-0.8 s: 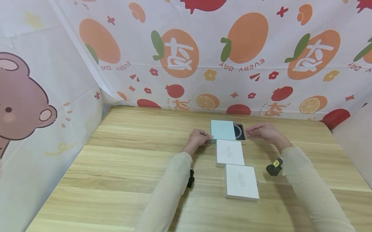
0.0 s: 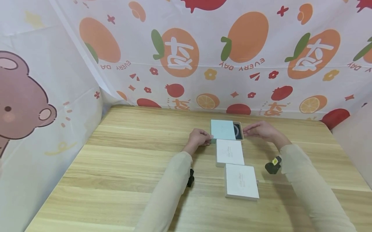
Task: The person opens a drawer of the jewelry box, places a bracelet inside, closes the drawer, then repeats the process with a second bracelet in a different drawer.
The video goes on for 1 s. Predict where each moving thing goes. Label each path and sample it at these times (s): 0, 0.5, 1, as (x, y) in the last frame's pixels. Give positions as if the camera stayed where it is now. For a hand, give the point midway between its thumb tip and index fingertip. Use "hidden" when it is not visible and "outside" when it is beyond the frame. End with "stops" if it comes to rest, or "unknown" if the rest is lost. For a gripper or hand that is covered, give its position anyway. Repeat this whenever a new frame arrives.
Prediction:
right hand: (236, 132) (233, 131) (228, 132)

